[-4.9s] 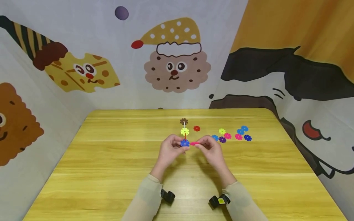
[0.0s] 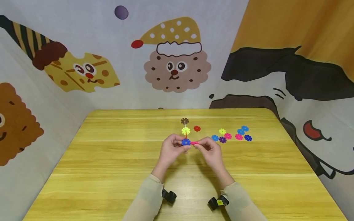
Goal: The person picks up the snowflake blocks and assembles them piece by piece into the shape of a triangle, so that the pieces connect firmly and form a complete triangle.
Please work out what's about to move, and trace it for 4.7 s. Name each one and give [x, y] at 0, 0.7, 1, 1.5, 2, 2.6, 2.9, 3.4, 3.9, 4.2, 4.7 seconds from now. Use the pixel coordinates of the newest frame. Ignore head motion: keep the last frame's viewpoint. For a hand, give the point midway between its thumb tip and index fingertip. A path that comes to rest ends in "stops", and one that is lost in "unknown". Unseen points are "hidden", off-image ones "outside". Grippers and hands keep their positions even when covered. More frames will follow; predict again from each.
purple snowflake block: [223, 140] [223, 140] [223, 140] [223, 140] [223, 140] [222, 146] [209, 146] [199, 147] stops
right hand: [198, 145] [195, 145] [203, 141] [226, 141] [225, 141] [226, 145] [212, 146] [201, 145] [200, 145] stops

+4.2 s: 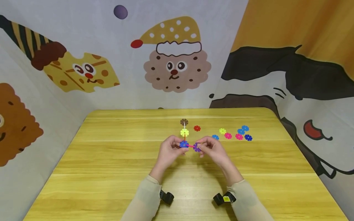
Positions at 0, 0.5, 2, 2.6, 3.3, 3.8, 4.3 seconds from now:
white snowflake block: hidden hidden [213, 144] [214, 149] [201, 145] stops
right hand: [199, 146] [198, 145] [214, 144] [215, 149] [204, 145] stops

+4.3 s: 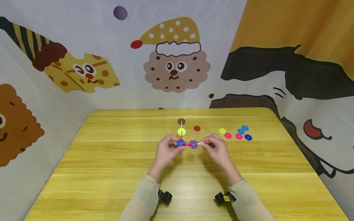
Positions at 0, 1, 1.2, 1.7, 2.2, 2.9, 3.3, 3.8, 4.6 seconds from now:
snowflake block assembly with brown, yellow and blue discs: [181, 133] [182, 133] [183, 133] [184, 126] [174, 131] [175, 131] [175, 130] [174, 131] [171, 131]
pink snowflake block: [188, 144] [187, 145] [188, 144] [188, 138] [180, 141] [181, 141] [181, 141] [179, 141] [176, 141]
purple snowflake block: [193, 144] [193, 146] [194, 144] [194, 139] [186, 142] [186, 142] [186, 142] [184, 142] [182, 141]
white snowflake block: [200, 144] [199, 145] [200, 144] [200, 140] [193, 142] [193, 143] [192, 142] [191, 143] [189, 142]
left hand: [184, 145] [184, 145] [185, 145] [183, 143] [192, 145] [194, 146] [193, 142] [192, 143] [190, 143]
right hand: [203, 144] [202, 147] [203, 147] [203, 143] [196, 144] [197, 144] [197, 144] [199, 144] [217, 137]

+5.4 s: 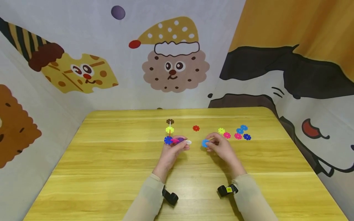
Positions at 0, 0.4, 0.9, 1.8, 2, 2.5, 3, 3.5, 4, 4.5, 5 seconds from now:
light blue snowflake block: [205, 143] [197, 143] [196, 144] [194, 144] [194, 144] [192, 143] stops
pink snowflake block: [238, 136] [238, 136] [238, 136] [238, 136] [238, 136] [238, 136] [238, 136] [238, 136] [238, 139] [237, 140] [221, 145]
right hand: [208, 142] [199, 141] [197, 142] [197, 142] [197, 141] [213, 140] [242, 140] [245, 137] [241, 139] [240, 141] [223, 143]

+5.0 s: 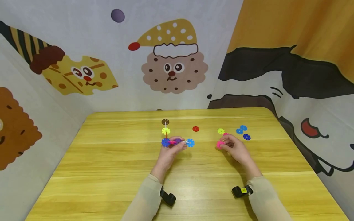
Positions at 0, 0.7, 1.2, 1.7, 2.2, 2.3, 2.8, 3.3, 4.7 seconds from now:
snowflake block assembly with brown, yellow and blue discs: [166, 133] [167, 133] [168, 134] [169, 134] [168, 133] [169, 133] [173, 133] [177, 141] [176, 148]
pink snowflake block: [173, 142] [174, 143] [175, 144] [175, 145] [175, 143] [175, 143] [180, 143] [186, 151] [183, 158]
purple snowflake block: [178, 141] [179, 142] [180, 142] [180, 143] [180, 142] [180, 142] [186, 142] [191, 149] [188, 156]
white snowflake block: [185, 142] [187, 144] [187, 143] [188, 144] [188, 142] [188, 142] [192, 142] [197, 147] [193, 155]
light blue snowflake block: [190, 143] [192, 144] [192, 144] [193, 145] [193, 144] [193, 143] [198, 142] [203, 146] [198, 153]
pink snowflake block: [220, 145] [201, 145] [200, 145] [200, 145] [200, 143] [200, 143] [205, 141] [209, 144] [204, 152]
left hand: [186, 143] [187, 144] [188, 144] [188, 144] [188, 143] [188, 143] [187, 145] [173, 136] [178, 136]
right hand: [223, 143] [203, 144] [202, 145] [202, 145] [201, 144] [201, 144] [206, 142] [211, 146] [226, 138]

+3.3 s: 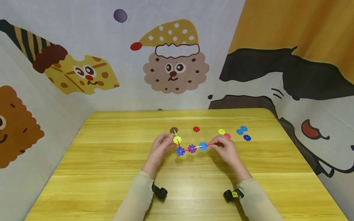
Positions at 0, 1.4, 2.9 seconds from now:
snowflake block assembly with brown, yellow and blue discs: [178, 141] [177, 148] [177, 148]
pink snowflake block: [186, 150] [183, 158] [184, 158]
purple snowflake block: [192, 149] [188, 156] [189, 156]
white snowflake block: [198, 147] [194, 155] [194, 154]
light blue snowflake block: [204, 146] [199, 153] [199, 153]
pink snowflake block: [210, 144] [205, 152] [205, 152]
pink snowflake block: [227, 136] [226, 136] [211, 139]
right hand: [212, 146] [227, 138] [213, 138]

